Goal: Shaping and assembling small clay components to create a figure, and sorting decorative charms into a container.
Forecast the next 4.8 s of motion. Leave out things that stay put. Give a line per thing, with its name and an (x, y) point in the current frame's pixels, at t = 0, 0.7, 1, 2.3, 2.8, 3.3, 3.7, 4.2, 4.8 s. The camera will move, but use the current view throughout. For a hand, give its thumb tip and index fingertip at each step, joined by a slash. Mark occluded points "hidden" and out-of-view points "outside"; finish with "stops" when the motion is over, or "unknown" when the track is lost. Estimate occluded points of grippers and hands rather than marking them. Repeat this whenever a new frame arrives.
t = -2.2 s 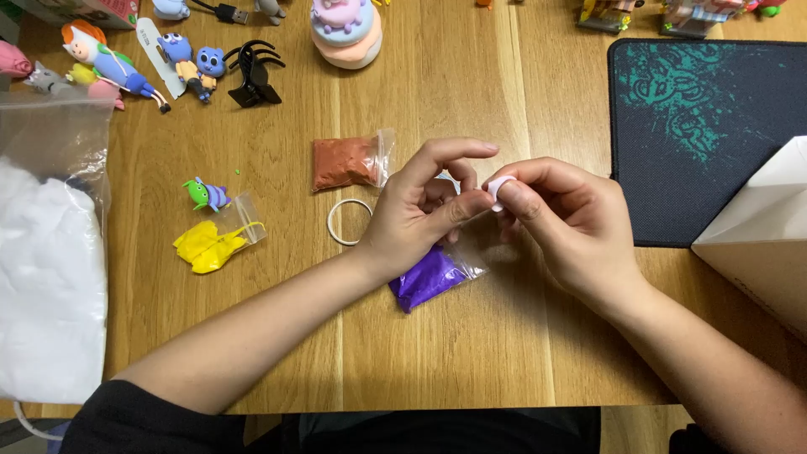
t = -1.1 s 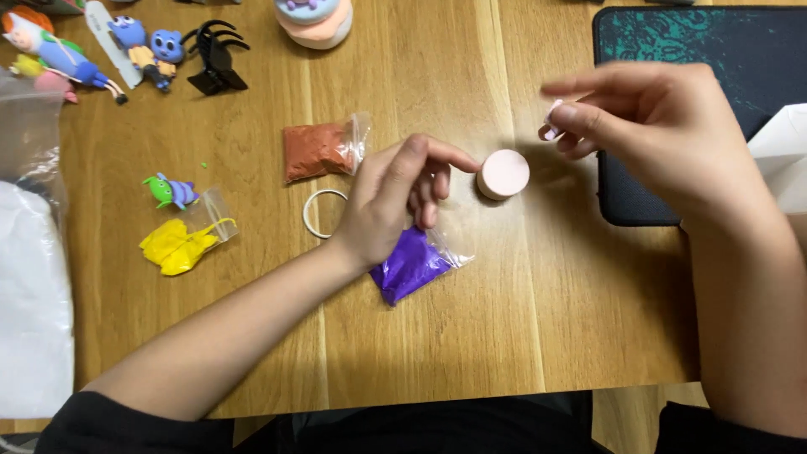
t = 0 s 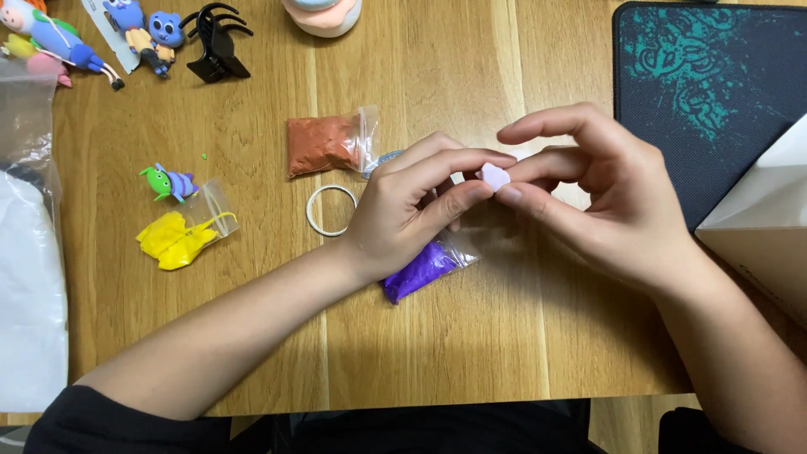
pale lilac clay piece: (494, 177) (495, 173) (509, 159) (482, 196) (497, 172) (491, 158) (484, 161) (506, 184) (506, 180)
left hand: (484, 192)/(505, 163) (470, 181)/(475, 196) (466, 173)/(474, 180) (454, 177)/(449, 233) (482, 195)/(482, 187) (456, 164)/(467, 176) (459, 181)/(459, 130) (471, 199)/(494, 168) (468, 191)/(493, 157)
right hand: (505, 193)/(511, 139) (503, 174)/(511, 174) (536, 146)/(528, 111) (471, 196)/(481, 180) (497, 176)/(493, 173) (535, 169)/(486, 175) (521, 172)/(493, 201) (498, 214)/(508, 207) (510, 198)/(504, 192)

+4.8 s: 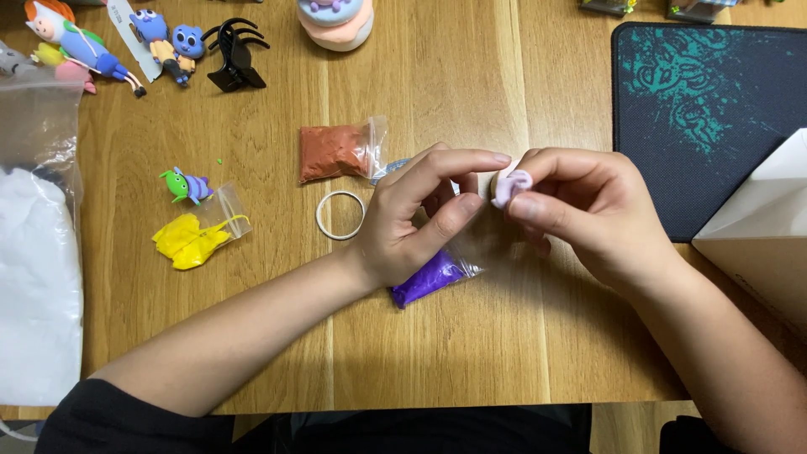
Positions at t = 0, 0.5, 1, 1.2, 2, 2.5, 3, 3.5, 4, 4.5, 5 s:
pale lilac clay piece: (511, 188) (509, 200) (511, 199) (503, 181) (494, 193) (439, 165) (419, 164) (433, 158) (419, 157) hidden hidden
bag of purple clay: (430, 277) (430, 277) (430, 277) (430, 277) (430, 277) (430, 277) (421, 266) (447, 209) (446, 200) (456, 216) (462, 230)
left hand: (475, 198)/(499, 165) (477, 238)/(509, 187) (486, 205)/(498, 187) (484, 197)/(490, 173) (484, 203)/(506, 175) (438, 162)/(467, 163) (440, 192)/(445, 176) (479, 243)/(465, 143) (484, 240)/(450, 140) (491, 249)/(468, 177) (504, 261)/(474, 194)
right hand: (514, 205)/(509, 199) (489, 218)/(513, 196) (501, 214)/(514, 191) (515, 188)/(503, 150) (502, 202)/(492, 186) (451, 283)/(482, 237) (453, 280)/(462, 243) (486, 244)/(496, 189) (522, 235)/(533, 186) (536, 191)/(516, 203) (512, 227)/(507, 212)

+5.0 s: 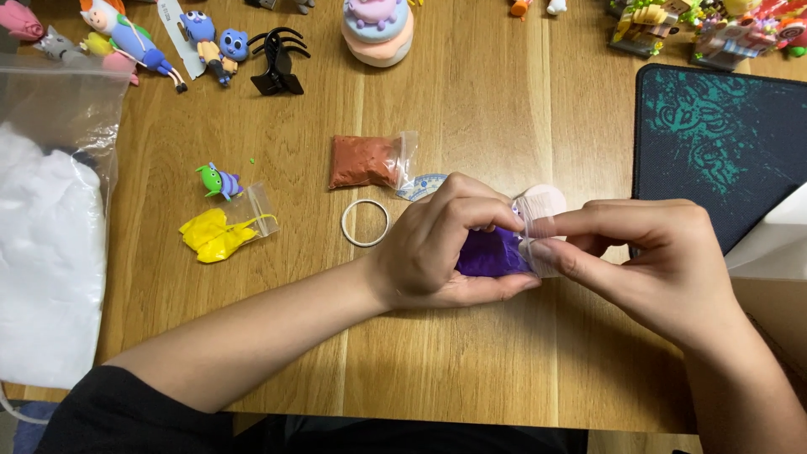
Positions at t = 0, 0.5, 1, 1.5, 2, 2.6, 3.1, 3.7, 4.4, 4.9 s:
pale lilac clay piece: hidden hidden hidden (507, 193) (502, 196) (519, 231) (520, 196) (530, 206) (522, 213) (531, 206)
bag of purple clay: (498, 250) (498, 253) (497, 289) (475, 319) stops
small dab of purple clay: hidden hidden (586, 185) (573, 187) hidden hidden (518, 194) hidden hidden hidden
left hand: (532, 283)/(513, 217) (535, 289)/(513, 223) (514, 319)/(526, 276) (508, 212)/(521, 157) (498, 210)/(499, 167) (522, 258)/(527, 212) (507, 212)/(508, 173) (512, 214)/(508, 194) (514, 214)/(517, 202) (512, 210)/(508, 214)
right hand: (541, 251)/(537, 236) (536, 251)/(540, 252) (640, 175)/(582, 182) (615, 197)/(573, 186) (522, 229)/(511, 192) (531, 230)/(534, 228) (537, 220)/(547, 174) (543, 219)/(530, 212) (539, 215)/(530, 197) (532, 212)/(532, 207)

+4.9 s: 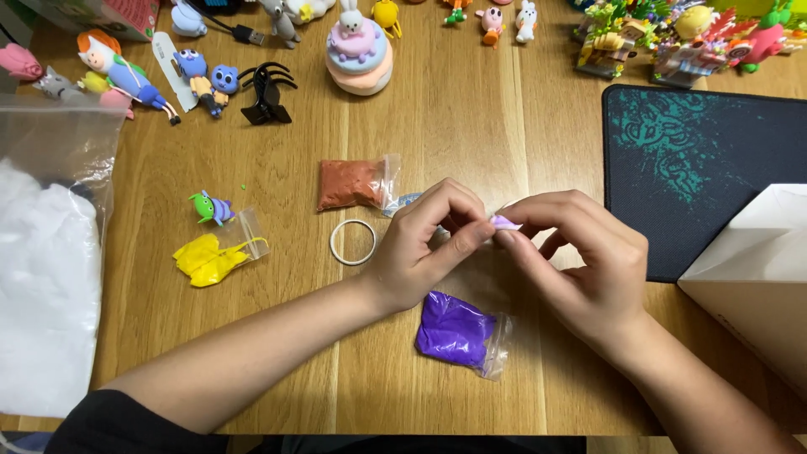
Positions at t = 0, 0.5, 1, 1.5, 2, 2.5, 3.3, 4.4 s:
pale lilac clay piece: (503, 223) (526, 202) (501, 232) (502, 219) (499, 217) (467, 193) (460, 183) (474, 199)
pale pink clay cylinder: (516, 222) (516, 222) (516, 222) (516, 222) (516, 222) (520, 221) (512, 145) (512, 145)
left hand: (485, 228)/(482, 232) (469, 224)/(468, 201) (485, 238)/(495, 219) (488, 229)/(481, 199) (488, 227)/(487, 201) (459, 198)/(452, 184) (451, 185)/(440, 168) (468, 198)/(454, 184)
right hand: (505, 229)/(504, 224) (529, 208)/(526, 205) (507, 232)/(511, 225) (506, 225)/(506, 212) (515, 224)/(530, 196) (504, 259)/(505, 171) (492, 206)/(510, 172) (484, 209)/(481, 192)

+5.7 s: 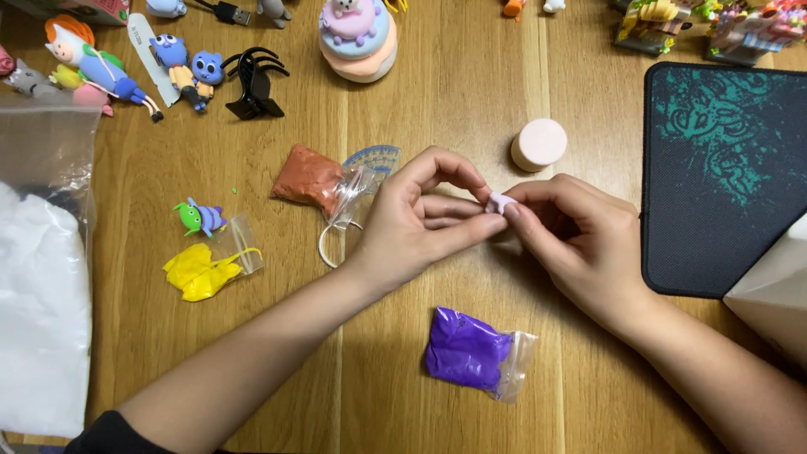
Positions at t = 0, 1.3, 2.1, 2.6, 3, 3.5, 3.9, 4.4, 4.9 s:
pale lilac clay piece: (501, 203) (502, 208) (458, 215) (495, 210) (511, 200) (497, 204) (504, 201) (517, 194) (503, 207)
left hand: (499, 225)/(482, 184) (493, 213)/(475, 191) (441, 180)/(449, 171) (494, 219)/(496, 206) (490, 207)/(493, 198) (489, 208)/(483, 175) (493, 210)/(504, 193) (487, 204)/(487, 208) (492, 212)/(498, 187)
right hand: (508, 207)/(504, 197) (492, 227)/(499, 211) (489, 228)/(486, 189) (496, 220)/(501, 211) (513, 206)/(513, 198) (499, 224)/(500, 188) (507, 217)/(509, 200) (540, 192)/(568, 173) (501, 231)/(509, 196)

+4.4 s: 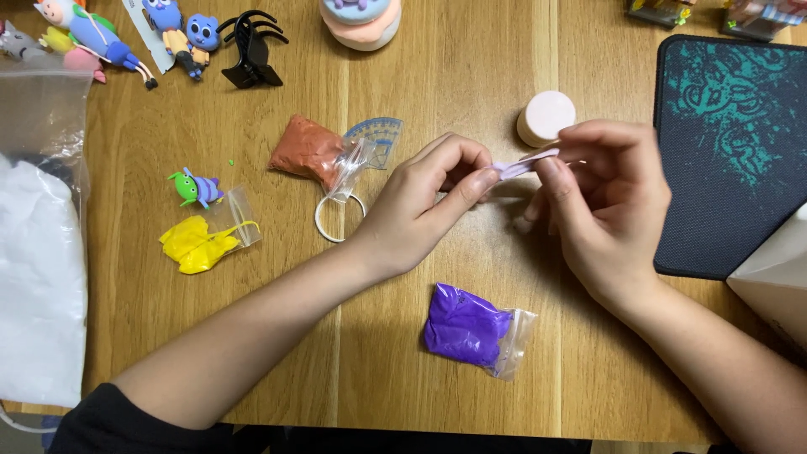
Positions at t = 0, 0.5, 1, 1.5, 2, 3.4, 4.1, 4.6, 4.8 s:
pale lilac clay piece: (521, 165) (505, 177) (503, 183) (504, 181) (512, 205) (519, 166) (541, 180) (507, 197) (503, 191)
left hand: (489, 174)/(489, 179) (495, 182)/(501, 157) (490, 174)/(495, 189) (493, 181)/(500, 189) (492, 192)/(489, 227) (495, 181)/(497, 189) (493, 188)/(502, 195) (510, 214)/(530, 175) (497, 194)/(508, 175)
right hand: (544, 163)/(573, 143) (503, 203)/(512, 168) (521, 190)/(529, 176) (504, 203)/(526, 174) (496, 212)/(512, 201) (523, 180)/(501, 157) (520, 185)/(506, 165) (535, 194)/(494, 234) (529, 193)/(480, 203)

